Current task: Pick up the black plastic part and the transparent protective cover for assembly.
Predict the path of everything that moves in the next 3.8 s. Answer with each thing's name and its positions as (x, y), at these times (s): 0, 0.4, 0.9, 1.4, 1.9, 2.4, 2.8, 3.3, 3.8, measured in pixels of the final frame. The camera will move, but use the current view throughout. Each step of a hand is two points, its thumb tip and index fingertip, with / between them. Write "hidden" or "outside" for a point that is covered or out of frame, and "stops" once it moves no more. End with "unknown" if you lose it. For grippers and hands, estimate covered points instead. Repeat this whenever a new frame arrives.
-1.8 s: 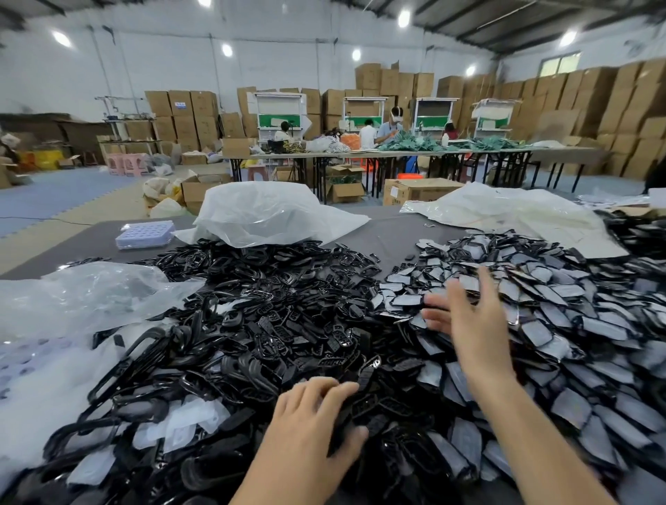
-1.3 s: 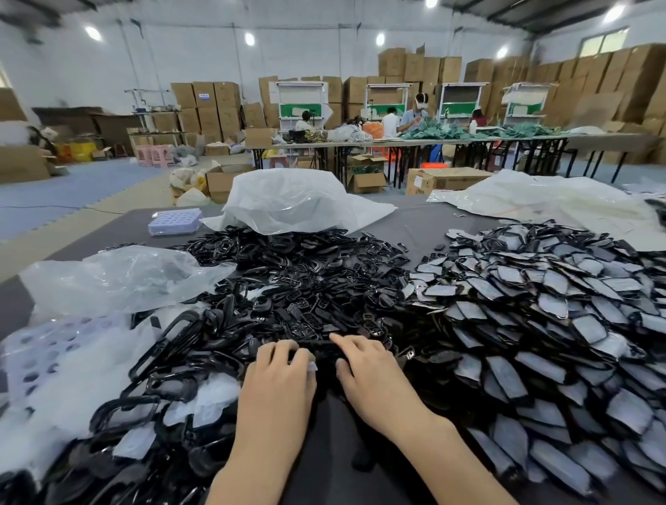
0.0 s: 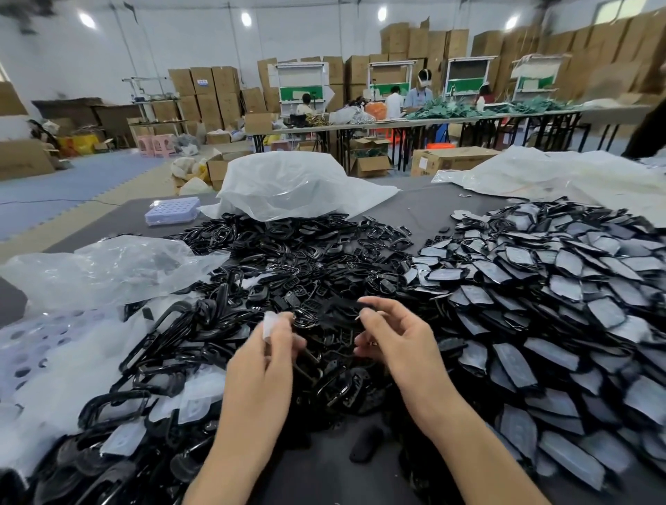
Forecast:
black plastic shell: (352, 312) (384, 306) (378, 307) (352, 325) (339, 333) (334, 344) (330, 343) (327, 344) (349, 328)
small black plastic insert: hidden hidden (334, 323) (335, 328) (335, 333) (331, 344) (328, 343) (324, 344) (345, 328)
transparent protective cover: (271, 325) (225, 362) (225, 362) (225, 362) (225, 362) (225, 362) (225, 362) (225, 362) (239, 339)
left hand: (285, 321)/(303, 320) (330, 351)/(348, 328) (323, 325)/(332, 317) (330, 329)/(340, 319) (333, 337)/(337, 318) (320, 352)/(329, 335) (318, 346)/(327, 327) (314, 335)/(322, 319) (233, 340)/(234, 348)
right hand: (359, 312)/(353, 302) (398, 300)/(395, 292) (394, 303)/(390, 294) (358, 319)/(349, 308) (347, 321)/(335, 313) (343, 326)/(329, 319) (343, 327)/(329, 320) (329, 349)/(330, 337) (348, 327)/(352, 319)

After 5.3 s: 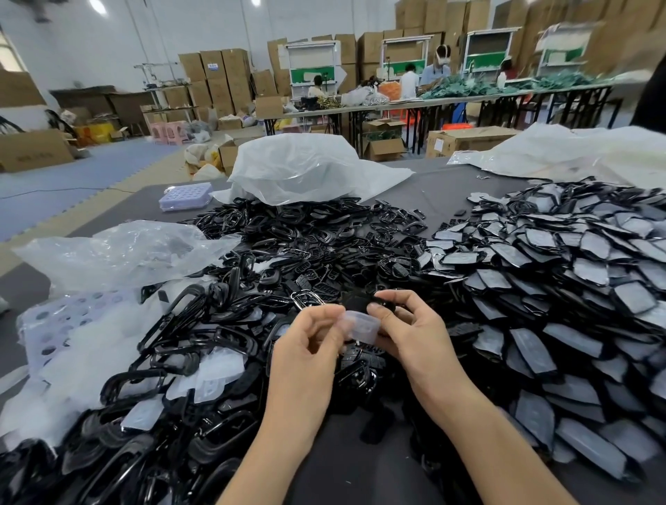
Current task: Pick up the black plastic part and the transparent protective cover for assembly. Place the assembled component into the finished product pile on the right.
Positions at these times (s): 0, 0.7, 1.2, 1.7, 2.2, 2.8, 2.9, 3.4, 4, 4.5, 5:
black plastic shell: (366, 306) (355, 315) (357, 318) (364, 322) (360, 324) (358, 313) (355, 313) (361, 319) (379, 323) (385, 314) (352, 316)
transparent protective cover: (360, 326) (351, 315) (351, 320) (360, 322) (357, 324) (354, 314) (351, 314) (357, 320) (378, 325) (385, 314) (350, 317)
left hand: (346, 321)/(348, 309) (331, 317)/(334, 304) (348, 330)/(350, 306) (330, 324)/(352, 308) (335, 321)/(350, 316) (339, 319)/(345, 314) (336, 318)/(342, 313) (344, 325)/(354, 312) (354, 328)/(368, 312) (373, 349)/(400, 332) (338, 317)/(346, 314)
right hand: (367, 307)/(371, 297) (351, 311)/(353, 301) (353, 309)/(352, 306) (345, 322)/(348, 309) (347, 323)/(342, 312) (361, 310)/(356, 298) (364, 307)/(352, 301) (354, 312)/(352, 309) (366, 306)/(380, 317) (375, 300)/(396, 312) (354, 314)/(344, 303)

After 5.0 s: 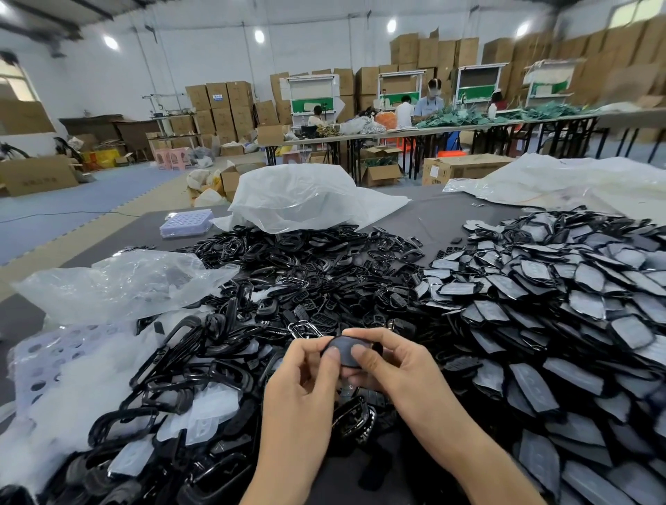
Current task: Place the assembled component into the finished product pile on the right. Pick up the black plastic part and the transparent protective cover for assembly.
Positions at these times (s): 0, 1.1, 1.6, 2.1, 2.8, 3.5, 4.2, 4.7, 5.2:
black plastic shell: hidden hidden hidden (376, 337) (371, 330) (338, 351) (370, 348) (354, 347) (359, 349)
small black plastic insert: hidden hidden (294, 348) (305, 358) (315, 340) (329, 350) (366, 348) (352, 347) (357, 349)
transparent protective cover: hidden hidden hidden hidden hidden hidden (225, 400) (310, 354) (286, 331)
transparent protective cover: hidden hidden hidden hidden hidden hidden hidden (339, 377) (352, 370)
left hand: (335, 352)/(343, 349) (354, 400)/(348, 369) (296, 342)/(306, 339) (289, 340)/(313, 337) (311, 338)/(309, 323) (328, 346)/(328, 330) (224, 389)/(218, 398) (299, 342)/(307, 341) (281, 332)/(282, 335)
right hand: (351, 348)/(341, 337) (356, 370)/(352, 340) (318, 350)/(314, 327) (374, 334)/(373, 343) (380, 333)/(380, 319) (355, 343)/(344, 330) (364, 344)/(358, 337) (356, 344)/(350, 333) (359, 347)/(354, 336)

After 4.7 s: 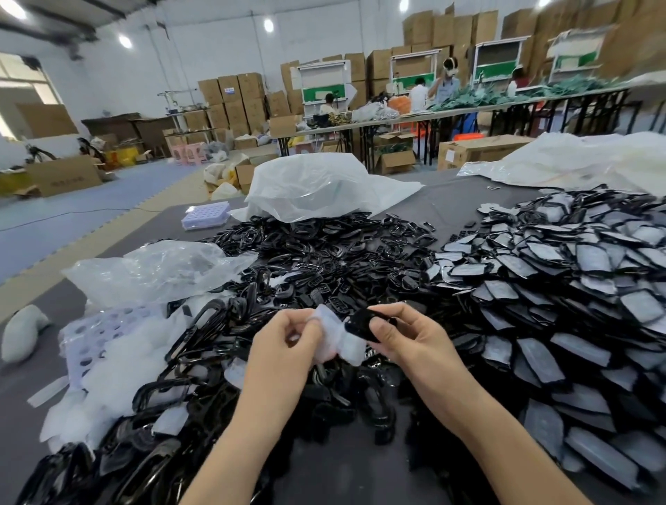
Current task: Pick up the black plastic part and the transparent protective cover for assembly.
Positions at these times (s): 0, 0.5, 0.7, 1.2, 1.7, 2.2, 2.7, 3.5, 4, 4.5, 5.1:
black plastic shell: (366, 324) (371, 327) (369, 321) (383, 310) (379, 317) (375, 322) (367, 325) (368, 325) (380, 343) (379, 339) (399, 331)
small black plastic insert: (364, 324) (369, 327) (367, 321) (381, 310) hidden hidden hidden hidden hidden hidden hidden
transparent protective cover: (326, 331) (303, 311) (319, 315) (327, 321) (373, 337) (361, 332) (363, 325) (365, 326) (378, 345) (377, 340) (399, 331)
transparent protective cover: (352, 349) (365, 342) stops
left hand: (316, 321)/(323, 319) (299, 312)/(300, 314) (309, 316)/(308, 310) (332, 319)/(338, 301) (361, 335)/(368, 326) (350, 326)/(351, 326) (346, 327)/(349, 317) (352, 328)/(359, 321) (362, 337)/(377, 322) (363, 335)/(368, 326) (401, 384)/(424, 363)
right hand: (367, 320)/(363, 311) (371, 324)/(366, 314) (373, 319)/(367, 309) (386, 310)/(384, 299) (379, 321)/(382, 310) (366, 324)/(367, 317) (370, 322)/(369, 311) (373, 318)/(364, 311) (365, 333)/(368, 330) (364, 326)/(362, 323) (388, 315)/(399, 326)

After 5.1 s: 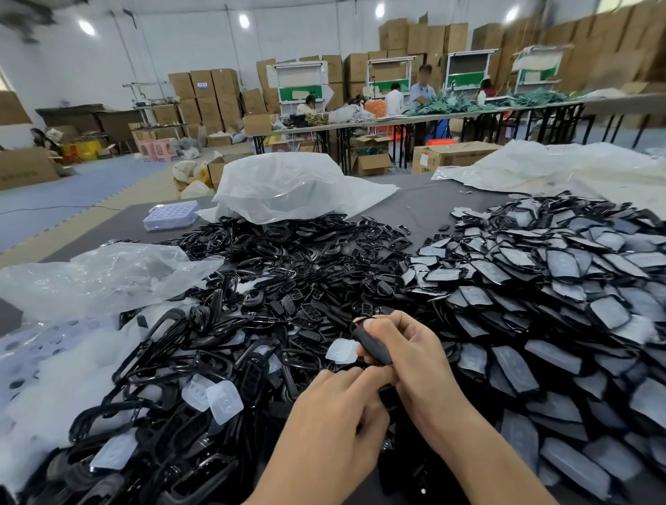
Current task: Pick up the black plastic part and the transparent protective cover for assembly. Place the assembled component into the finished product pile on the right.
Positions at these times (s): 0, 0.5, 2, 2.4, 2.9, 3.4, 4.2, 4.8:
black plastic shell: (373, 343) (350, 354) hidden hidden hidden hidden hidden hidden
transparent protective cover: (373, 343) (350, 356) hidden hidden hidden hidden hidden hidden
black plastic shell: hidden hidden (276, 354) (337, 335) (341, 327) (338, 333) (332, 333) (330, 334)
left hand: (375, 400)/(399, 376) (336, 340)/(342, 340) (268, 370)/(260, 369) (329, 344)/(337, 334) (324, 330)/(335, 326) (332, 337)/(341, 331) (325, 336)/(312, 306) (327, 338)/(334, 319)
right hand: (362, 325)/(373, 338) (335, 335)/(334, 340) (318, 369)/(317, 324) (343, 342)/(336, 337) (346, 333)/(332, 336) (358, 319)/(340, 324) (351, 329)/(334, 335) (349, 332)/(329, 337)

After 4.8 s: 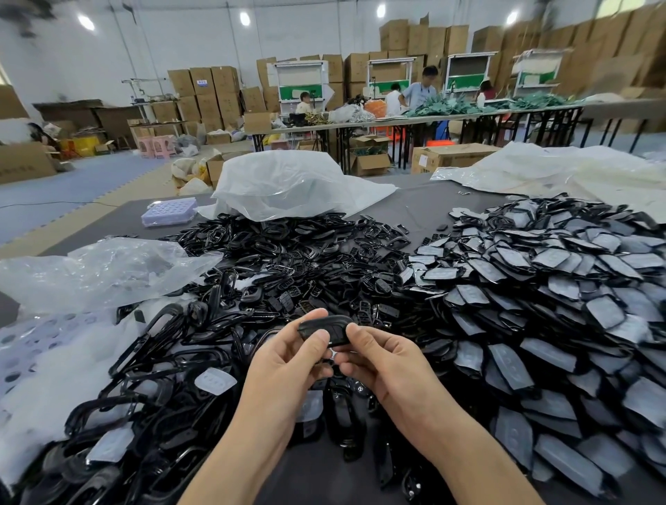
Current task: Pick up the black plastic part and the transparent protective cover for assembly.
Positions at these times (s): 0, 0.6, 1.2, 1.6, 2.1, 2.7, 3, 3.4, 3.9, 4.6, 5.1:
black plastic shell: (328, 330) (345, 345) (329, 342) (334, 337) (347, 337) (359, 317) (351, 335) (333, 340) (340, 344) (354, 343) (344, 338)
transparent protective cover: (310, 406) (310, 406) (310, 406) (310, 406) (310, 406) (344, 340) (342, 347) (329, 341) (333, 347) (350, 344) (339, 340)
left hand: (325, 334)/(331, 316) (339, 349)/(347, 342) (307, 328)/(312, 308) (322, 334)/(318, 331) (305, 350)/(308, 330) (328, 332)/(331, 326) (327, 338)/(329, 334) (320, 335)/(313, 328) (339, 352)/(338, 335) (329, 354)/(348, 330) (325, 339)/(335, 343)
right hand: (347, 328)/(327, 333) (349, 338)/(343, 318) (358, 330)/(345, 324) (345, 331)/(332, 318) (348, 337)/(346, 329) (364, 322)/(365, 312) (344, 336)/(344, 326) (337, 335)/(332, 324) (342, 338)/(340, 333) (337, 338)/(340, 331) (355, 330)/(344, 325)

